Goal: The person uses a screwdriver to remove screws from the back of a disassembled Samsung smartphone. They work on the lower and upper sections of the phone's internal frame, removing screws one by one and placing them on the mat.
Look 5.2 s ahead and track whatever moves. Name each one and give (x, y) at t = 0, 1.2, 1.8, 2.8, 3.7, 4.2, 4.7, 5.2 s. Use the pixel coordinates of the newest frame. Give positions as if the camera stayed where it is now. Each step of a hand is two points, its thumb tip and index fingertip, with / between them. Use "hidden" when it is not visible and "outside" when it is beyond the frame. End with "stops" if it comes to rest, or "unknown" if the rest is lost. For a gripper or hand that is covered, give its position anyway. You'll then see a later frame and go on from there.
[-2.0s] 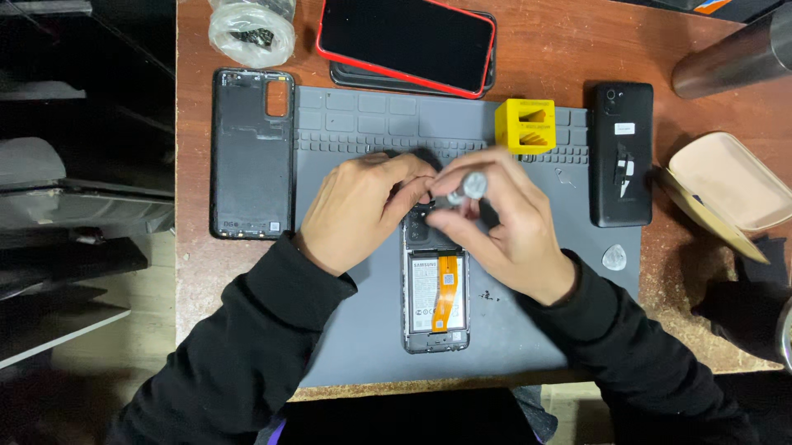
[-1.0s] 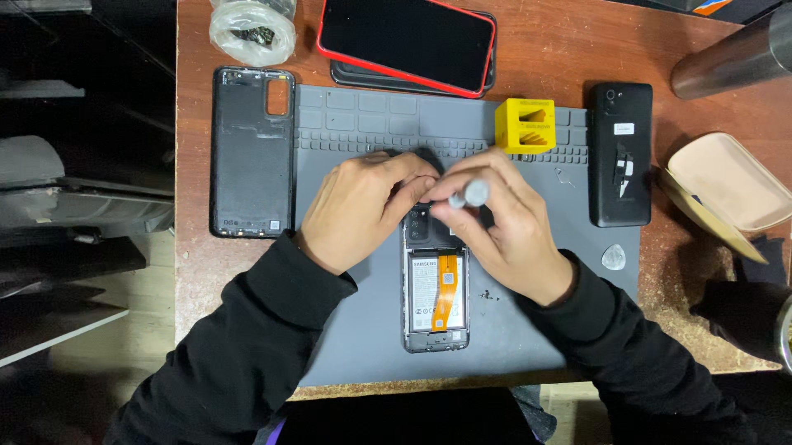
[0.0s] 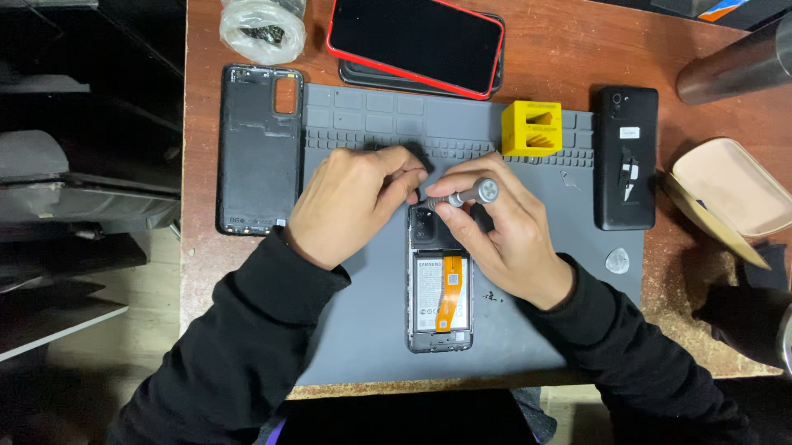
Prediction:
silver precision screwdriver: (462, 198) (437, 191) (441, 205) (438, 194) (440, 201) (455, 193) (444, 215) (442, 217)
right hand: (445, 200)/(433, 187) (423, 208)/(416, 193) (416, 210)/(418, 193) (427, 213)/(430, 193) (419, 212)/(417, 190) (442, 202)/(431, 186) (433, 224)/(422, 207) (430, 227)/(420, 210)

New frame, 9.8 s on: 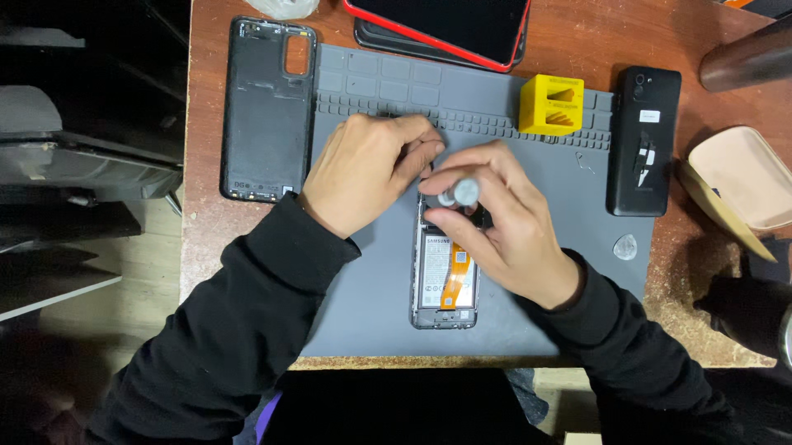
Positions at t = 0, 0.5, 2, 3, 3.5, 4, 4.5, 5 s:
silver precision screwdriver: (450, 198) (472, 193) (508, 179) (465, 213) (459, 213) (454, 230) (446, 221) (450, 223)
left hand: (437, 143)/(430, 154) (435, 143)/(432, 157) (452, 166)/(454, 165) (451, 176)/(436, 173) (455, 175)/(440, 170) (453, 183)/(441, 178) stops
right hand: (439, 203)/(433, 184) (458, 205)/(452, 183) (491, 183)/(490, 171) (445, 222)/(446, 203) (451, 230)/(440, 211) (441, 235)/(435, 223) (434, 239)/(437, 216) (437, 239)/(433, 222)

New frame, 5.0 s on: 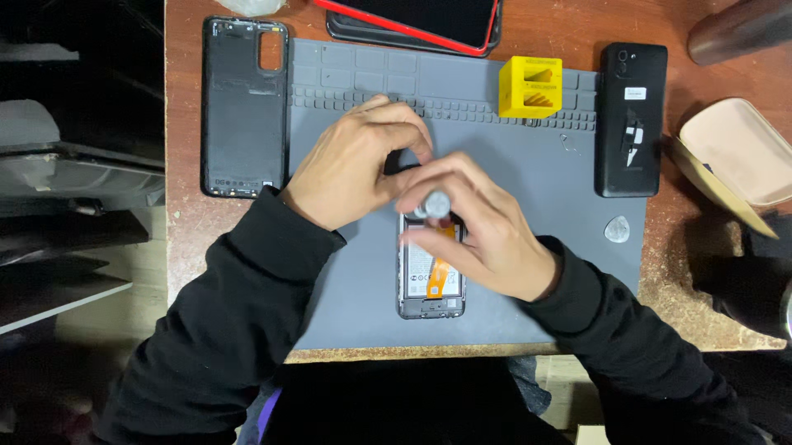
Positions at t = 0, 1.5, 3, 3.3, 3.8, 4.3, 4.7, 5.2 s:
silver precision screwdriver: (424, 209) (424, 201) (510, 130) (504, 148) (493, 174) (521, 196) (518, 201) (507, 207)
left hand: (433, 168)/(421, 166) (429, 168)/(417, 167) (451, 152)/(449, 152) (443, 155)/(442, 155) (433, 178)/(433, 164) (439, 195)/(442, 167) stops
right hand: (412, 225)/(408, 208) (414, 213)/(407, 196) (495, 140)/(495, 122) (486, 155)/(478, 148) (472, 182)/(465, 179) (505, 200)/(498, 192) (501, 205)/(495, 193) (481, 218)/(486, 194)

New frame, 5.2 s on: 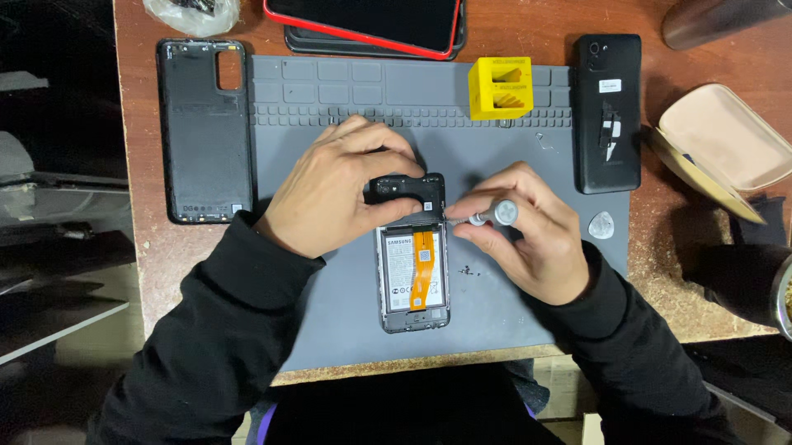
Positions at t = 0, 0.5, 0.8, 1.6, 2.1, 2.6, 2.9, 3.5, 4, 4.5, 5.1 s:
silver precision screwdriver: (481, 218) (478, 216) (476, 229) (477, 205) (477, 221) (474, 212) (475, 213) (473, 211) (475, 215) (473, 205) (494, 194)
left hand: (416, 205)/(415, 179) (416, 204)/(416, 178) (415, 205)/(417, 179) (422, 225)/(421, 182) (421, 228)/(419, 179) (419, 224)/(412, 178) stops
right hand: (457, 230)/(460, 205) (455, 235)/(460, 208) (448, 245)/(451, 219) (457, 224)/(459, 206) (455, 230)/(453, 212) (454, 229)/(459, 209) (452, 235)/(459, 213) (454, 229)/(458, 211) (455, 230)/(457, 210) (458, 225)/(459, 202) (481, 203)/(474, 184)

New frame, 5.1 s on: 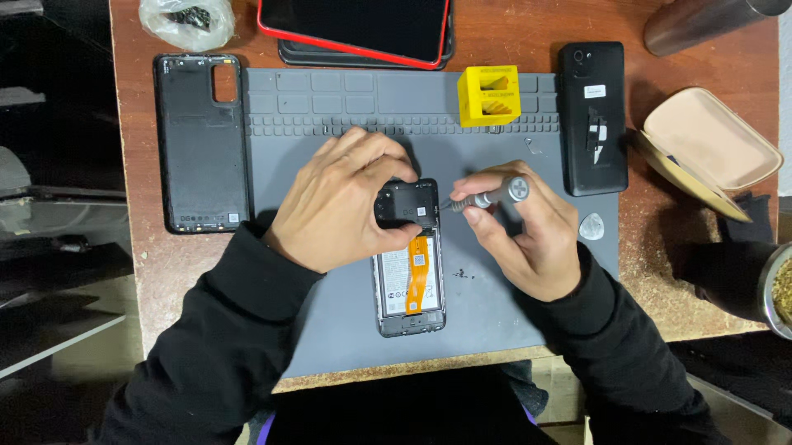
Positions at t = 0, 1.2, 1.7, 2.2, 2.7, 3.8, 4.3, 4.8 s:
silver precision screwdriver: (484, 198) (474, 199) (467, 204) (464, 198) (464, 195) (465, 202) (482, 190) (492, 170)
left hand: (416, 227)/(406, 183) (416, 226)/(406, 184) (416, 226)/(406, 182) (416, 226)/(406, 182) (417, 226)/(413, 182) (417, 222)/(417, 175) (421, 222)/(422, 176) (421, 222)/(419, 181)
right hand: (471, 207)/(464, 189) (461, 208)/(456, 190) (454, 216)/(452, 198) (450, 213)/(456, 196) (459, 205)/(456, 192) (451, 207)/(447, 192) (460, 197)/(457, 182) (474, 177)/(475, 164)

